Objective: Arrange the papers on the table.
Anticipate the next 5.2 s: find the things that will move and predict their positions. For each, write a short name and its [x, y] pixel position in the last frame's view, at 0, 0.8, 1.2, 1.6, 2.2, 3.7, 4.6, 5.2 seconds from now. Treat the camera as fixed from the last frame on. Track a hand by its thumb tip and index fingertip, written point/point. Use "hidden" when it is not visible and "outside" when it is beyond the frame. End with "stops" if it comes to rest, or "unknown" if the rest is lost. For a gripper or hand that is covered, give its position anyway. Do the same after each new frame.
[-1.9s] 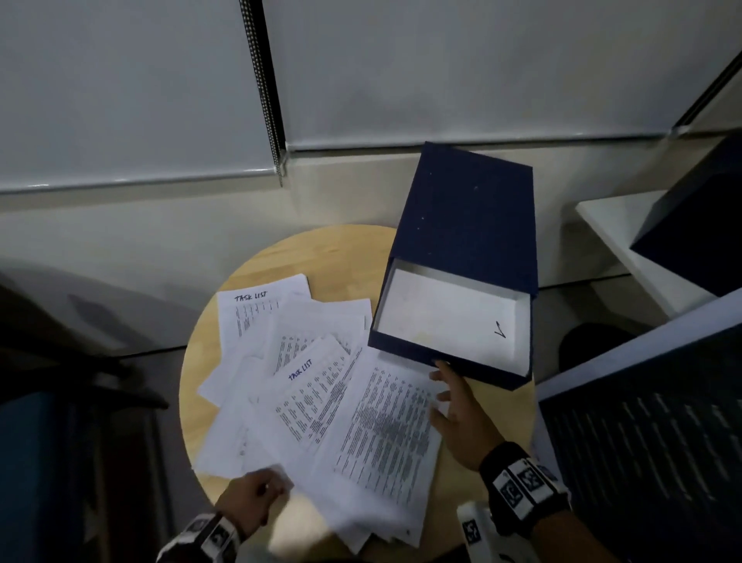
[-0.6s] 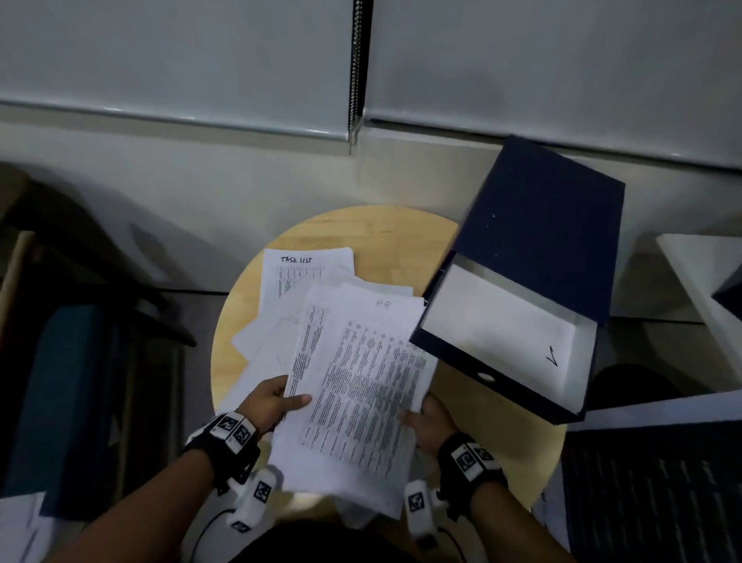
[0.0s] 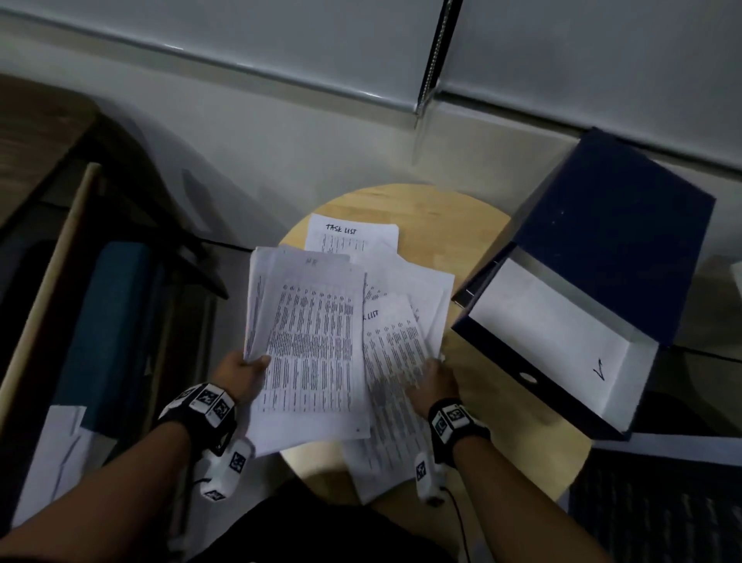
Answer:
stack of printed papers: [307, 348] [299, 343] [278, 327] [287, 323] [330, 308] [276, 350] [339, 312] [322, 333]
sheets with blue TASK LIST heading: [394, 383] [391, 381] [404, 286] [450, 184] [347, 302] [278, 347] hidden hidden
printed sheets marked IT: hidden hidden hidden hidden hidden [373, 330] [350, 305] [327, 329]
left hand: [269, 357]/[264, 368] [264, 352]/[257, 367] [244, 343]/[240, 352] [260, 332]/[256, 343] [262, 301]/[283, 308] [231, 361]/[231, 366] [277, 334]/[281, 324] [284, 338]/[277, 340]
right hand: [403, 386]/[425, 364] [417, 393]/[419, 387] [455, 321]/[453, 309] [473, 263]/[482, 242] [385, 334]/[385, 310] [394, 364]/[394, 371] [404, 318]/[405, 294] [361, 363]/[372, 352]

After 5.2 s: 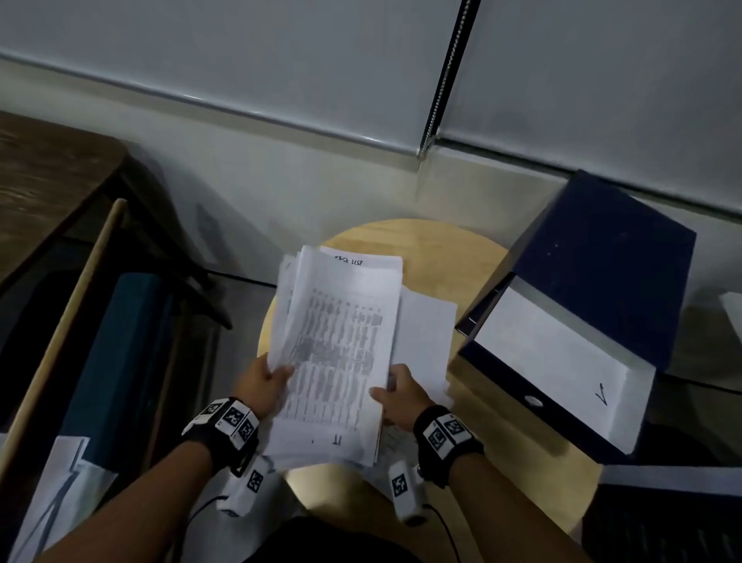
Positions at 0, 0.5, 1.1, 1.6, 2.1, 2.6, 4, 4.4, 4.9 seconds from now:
stack of printed papers: [334, 358] [279, 365] [268, 343] [281, 334] [348, 327] [386, 342] [472, 302] [468, 301] [430, 302]
printed sheets marked IT: [339, 354] [283, 361] [274, 339] [278, 320] hidden hidden hidden hidden hidden
printed sheets marked IT: hidden [375, 408] [379, 367] [392, 240] [355, 321] [389, 335] [472, 296] [469, 298] hidden
blank white sheets: hidden [413, 320] [413, 320] hidden hidden hidden [369, 340] [307, 254] [429, 302]
left hand: [298, 363]/[289, 365] [242, 376]/[238, 383] [235, 358]/[231, 358] [269, 334]/[265, 336] [289, 336]/[300, 336] [344, 358]/[339, 337] [348, 363]/[343, 356] [266, 289]/[262, 283] [356, 308]/[352, 298]
right hand: [371, 388]/[381, 377] [402, 409]/[420, 371] [430, 377]/[427, 367] [448, 294]/[452, 281] [396, 366]/[392, 348] [417, 372]/[415, 363] [498, 340]/[497, 331] [498, 340]/[496, 328] [463, 345]/[458, 333]

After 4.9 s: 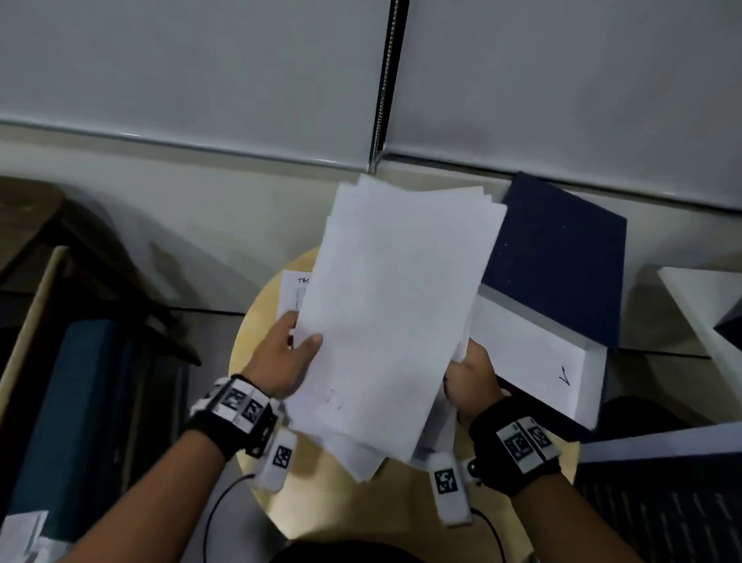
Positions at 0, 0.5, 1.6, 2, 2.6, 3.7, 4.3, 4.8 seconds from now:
stack of printed papers: [392, 316] [401, 322] [266, 393] [256, 411] [233, 411] [240, 411] [265, 366] [288, 352]
blank white sheets: [392, 316] [397, 321] [272, 389] [259, 407] [239, 405] [243, 407] hidden hidden
printed sheets marked TASK LIST: hidden hidden [351, 380] [350, 384] [345, 393] [339, 371] [295, 309] [293, 347]
left hand: [320, 331]/[315, 322] [337, 345]/[332, 322] [226, 395]/[221, 415] [222, 415]/[218, 439] [203, 417]/[192, 435] [203, 420]/[198, 431] [223, 381]/[225, 371] [226, 349]/[251, 368]
right hand: [429, 354]/[422, 342] [460, 324]/[440, 330] [371, 386]/[373, 370] [382, 401]/[407, 362] [400, 399]/[400, 380] [392, 378]/[384, 358] [348, 341]/[345, 322] [345, 384]/[347, 343]

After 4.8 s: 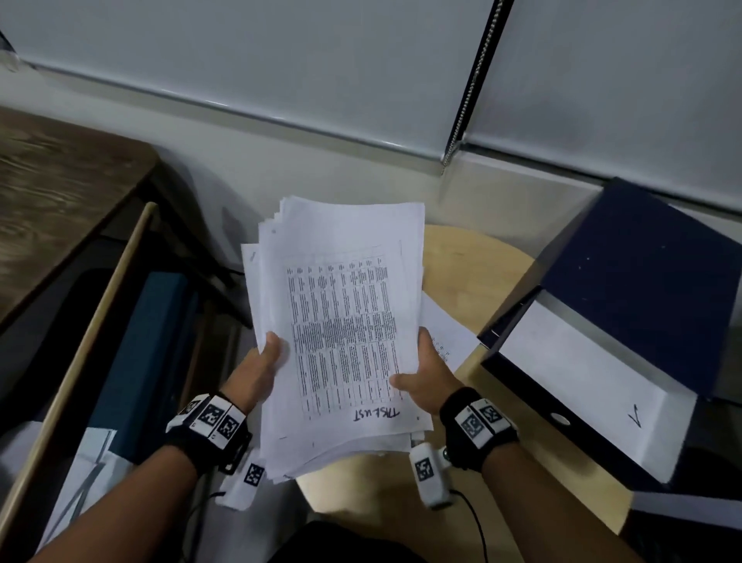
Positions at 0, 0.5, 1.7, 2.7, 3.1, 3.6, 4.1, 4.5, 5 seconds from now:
stack of printed papers: [340, 334] [297, 364] [292, 366] [344, 354] [337, 362] [330, 358] [318, 357] [315, 365] [300, 367]
printed sheets marked TASK LIST: [345, 331] [303, 359] [293, 359] hidden hidden hidden hidden hidden hidden
sheets with printed table: [446, 331] [409, 349] [413, 335] [351, 352] [343, 355] [334, 340] [328, 337] [327, 345] [307, 356]
sheet with black TASK LIST heading: [384, 287] [384, 287] [384, 287] [384, 287] [384, 287] [392, 306] [390, 309] [385, 312] [381, 282]
left hand: [285, 323]/[303, 343] [273, 369]/[262, 377] [269, 383]/[262, 390] [278, 335]/[292, 371] [311, 367]/[305, 373] [301, 358]/[283, 383] [299, 361]/[285, 383] [296, 369]/[284, 388] [279, 373]/[272, 384]
right hand: [390, 376]/[397, 335] [397, 378]/[431, 380] [442, 363]/[439, 346] [383, 360]/[396, 332] [374, 361]/[399, 335] [407, 355]/[433, 350] [393, 362]/[425, 357] [386, 377]/[412, 362] [420, 328]/[417, 310]

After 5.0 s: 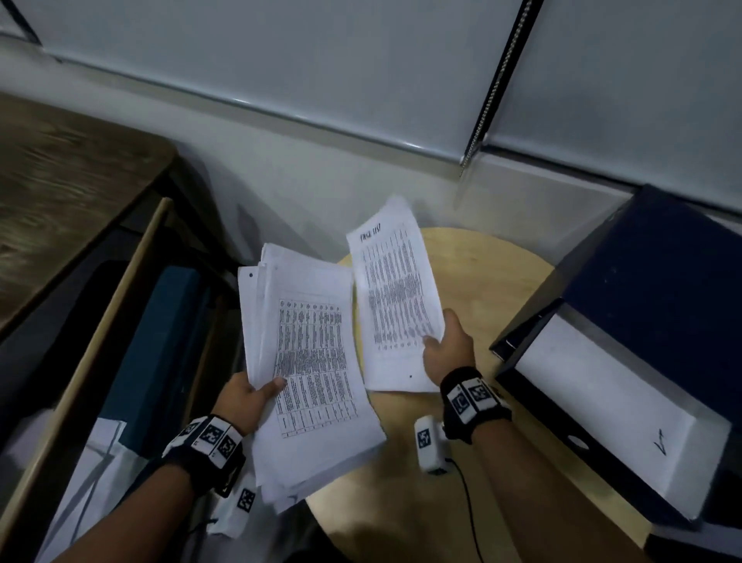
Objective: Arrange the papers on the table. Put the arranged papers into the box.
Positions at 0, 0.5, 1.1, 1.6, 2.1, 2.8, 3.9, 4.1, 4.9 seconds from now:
stack of printed papers: [307, 371] [361, 356] [399, 338] [414, 314] [406, 357] [404, 369] [410, 405] [397, 409] [422, 435]
sheet with black TASK LIST heading: [394, 296] [378, 318] [408, 311] hidden hidden hidden hidden hidden hidden
left hand: [285, 377]/[278, 388] [315, 358]/[321, 350] [336, 328]/[347, 367] [354, 334]/[351, 324] [369, 365]/[373, 334] [339, 384]/[351, 346] [370, 358]/[369, 359] [334, 364]/[345, 339] [356, 441]/[352, 440]
right hand: [432, 337]/[430, 318] [419, 361]/[438, 324] [441, 378]/[446, 344] [451, 371]/[446, 365] [447, 387]/[453, 375] [458, 407]/[460, 380] [463, 398]/[476, 376] [502, 428]/[530, 403] [499, 483]/[503, 452]

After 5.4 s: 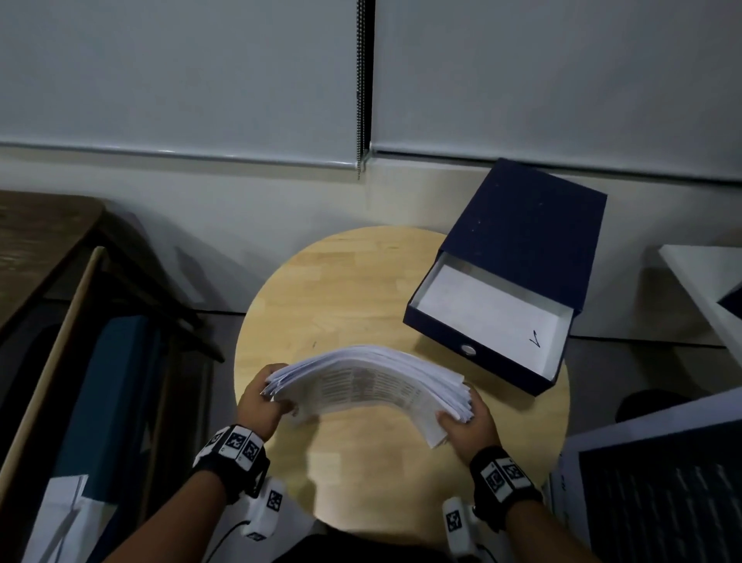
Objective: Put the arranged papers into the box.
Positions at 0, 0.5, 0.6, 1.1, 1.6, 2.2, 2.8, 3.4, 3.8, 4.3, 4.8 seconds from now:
stack of printed papers: [366, 383] [368, 376] [368, 376] [363, 377] [363, 370] [363, 370] [362, 372] [361, 370] [362, 365] [358, 353] [348, 352]
left hand: [290, 410]/[292, 377] [295, 385]/[304, 358] [294, 383]/[300, 356] [291, 384]/[291, 360] [281, 384]/[285, 347] [293, 350]/[292, 335] [287, 385]/[294, 357] [289, 389]/[292, 355] [291, 378]/[296, 353] [295, 327]/[304, 325] [301, 308]/[271, 264]
right hand: [442, 417]/[447, 388] [446, 416]/[451, 377] [448, 418]/[450, 380] [445, 413]/[444, 384] [446, 412]/[453, 375] [448, 377]/[447, 363] [437, 399]/[447, 371] [444, 418]/[444, 380] [443, 409]/[446, 366] [423, 365]/[439, 326] [392, 330]/[394, 304]

